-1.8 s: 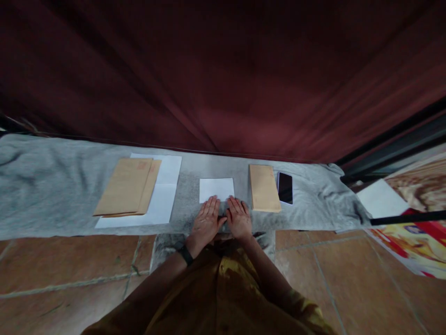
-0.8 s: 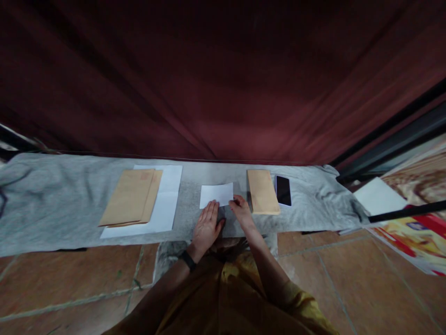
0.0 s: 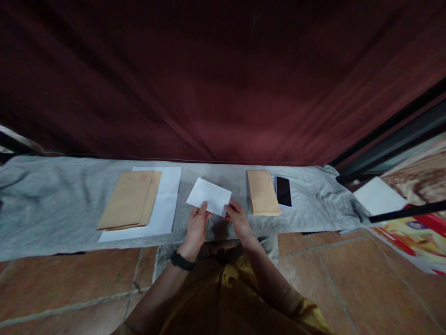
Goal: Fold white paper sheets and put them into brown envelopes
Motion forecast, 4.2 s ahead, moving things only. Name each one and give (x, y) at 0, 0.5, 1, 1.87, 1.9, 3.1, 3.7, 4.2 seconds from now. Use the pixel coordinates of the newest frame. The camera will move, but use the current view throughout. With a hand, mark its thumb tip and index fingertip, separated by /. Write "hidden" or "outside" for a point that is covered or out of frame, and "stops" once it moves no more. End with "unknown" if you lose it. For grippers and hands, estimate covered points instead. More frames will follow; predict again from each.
folded white paper sheet: (209, 196) (214, 204) stops
left hand: (206, 201)/(208, 203) (202, 213)/(199, 205) (203, 214)/(201, 208) (225, 212)/(220, 198) (224, 212)/(219, 198) (214, 212)/(208, 198) (215, 212)/(217, 199) (213, 213)/(218, 202)
right hand: (226, 206)/(224, 202) (232, 207)/(230, 201) (223, 209)/(220, 199) (222, 213)/(219, 200) (222, 213)/(219, 200) (220, 209)/(221, 198) stops

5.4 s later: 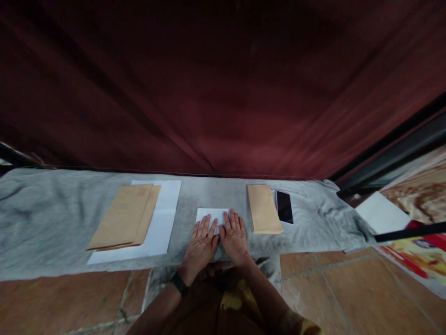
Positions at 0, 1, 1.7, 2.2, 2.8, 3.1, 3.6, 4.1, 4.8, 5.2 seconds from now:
left hand: (215, 237)/(217, 222) (218, 238)/(221, 223) (218, 239)/(218, 222) (217, 245)/(214, 226) (215, 226)/(215, 212) (214, 226)/(207, 211) (217, 231)/(215, 216) (214, 232)/(216, 216) (204, 231)/(200, 216) (219, 245)/(218, 229)
right hand: (222, 227)/(225, 214) (229, 250)/(228, 236) (224, 229)/(224, 216) (220, 232)/(225, 215) stops

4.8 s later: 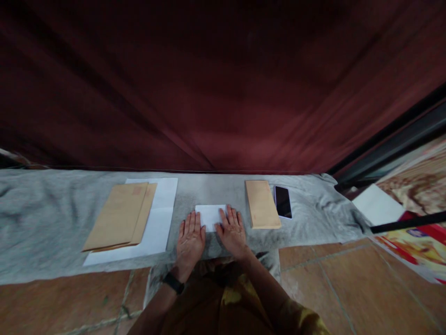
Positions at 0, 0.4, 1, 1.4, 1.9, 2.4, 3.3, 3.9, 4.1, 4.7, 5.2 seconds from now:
left hand: (202, 229)/(198, 214) (218, 242)/(217, 226) (219, 254)/(215, 230) (220, 253)/(215, 230) (219, 253)/(217, 231) (219, 252)/(216, 231) (217, 251)/(216, 231) (217, 252)/(216, 231) (220, 249)/(219, 231) (211, 236)/(202, 222) (216, 223)/(207, 208)
right hand: (218, 226)/(221, 211) (219, 226)/(221, 211) (219, 227)/(221, 212) (230, 228)/(228, 215) (236, 229)/(229, 216) (219, 230)/(216, 218) (228, 238)/(221, 229) (226, 242)/(221, 230) stops

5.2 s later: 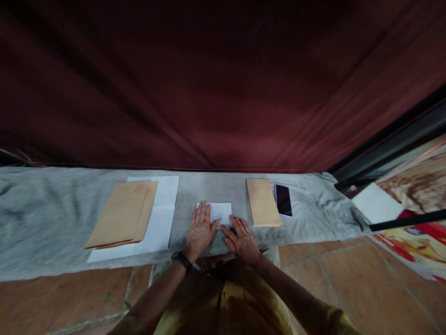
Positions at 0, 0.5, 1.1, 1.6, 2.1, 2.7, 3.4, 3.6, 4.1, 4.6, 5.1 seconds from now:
left hand: (217, 221)/(208, 206) (219, 222)/(209, 205) (220, 222)/(209, 206) (219, 222)/(209, 206) (220, 223)/(209, 206) (223, 245)/(223, 225) (218, 251)/(221, 229) (219, 252)/(220, 229) (216, 255)/(215, 231) (210, 252)/(205, 230) (210, 251)/(204, 230)
right hand: (226, 240)/(221, 227) (228, 221)/(226, 209) (225, 222)/(225, 208) (228, 226)/(225, 213) (228, 238)/(224, 225) (228, 238)/(224, 226) (228, 240)/(222, 228) (228, 239)/(222, 229) (229, 239)/(224, 228) (232, 222)/(228, 216) (229, 211)/(229, 217)

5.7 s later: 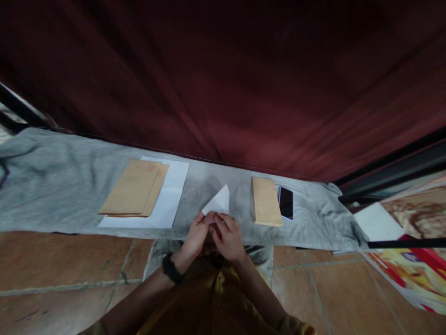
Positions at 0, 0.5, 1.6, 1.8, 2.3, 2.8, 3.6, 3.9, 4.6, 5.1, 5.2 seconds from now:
folded white paper sheet: (217, 204) (220, 212) (218, 210) (218, 210) (218, 210) (218, 210) (219, 211) (220, 210) stops
left hand: (217, 212)/(218, 210) (211, 206)/(210, 205) (215, 233)/(216, 217) (213, 222)/(215, 211) (213, 217)/(207, 201) (223, 236)/(226, 219) (221, 241)/(224, 222) (220, 241)/(225, 222) (207, 210)/(203, 201) (208, 212)/(205, 212) (210, 214)/(206, 215)
right hand: (215, 228)/(211, 216) (236, 213)/(233, 215) (224, 214)/(222, 204) (220, 217)/(221, 205) (224, 217)/(229, 204) (228, 220)/(233, 206) (236, 215)/(237, 209) (235, 211)/(236, 210) stops

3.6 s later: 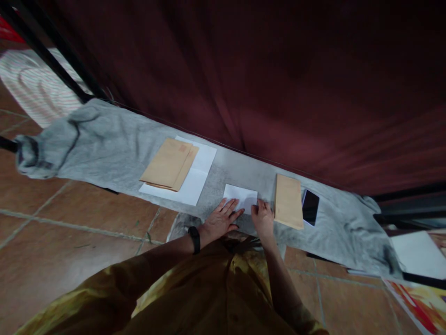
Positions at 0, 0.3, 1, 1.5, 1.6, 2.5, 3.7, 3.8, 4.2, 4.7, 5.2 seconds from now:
left hand: (237, 228)/(243, 211) (236, 228)/(244, 211) (229, 196)/(225, 187) (231, 198)/(227, 197) (233, 201)/(228, 201) (232, 199)/(227, 199) (224, 217)/(228, 210) (227, 217)/(229, 209) (226, 218)/(229, 207) (225, 217)/(229, 208) (184, 174)/(175, 165)
right hand: (255, 207)/(257, 201) (254, 203)/(255, 202) (257, 204)/(255, 206) (255, 203)/(253, 204) (255, 203)/(253, 204) (261, 207)/(260, 202) (230, 198)/(227, 190) (230, 198)/(227, 190) (232, 198)/(230, 189) (248, 201)/(248, 191) (236, 208)/(234, 198)

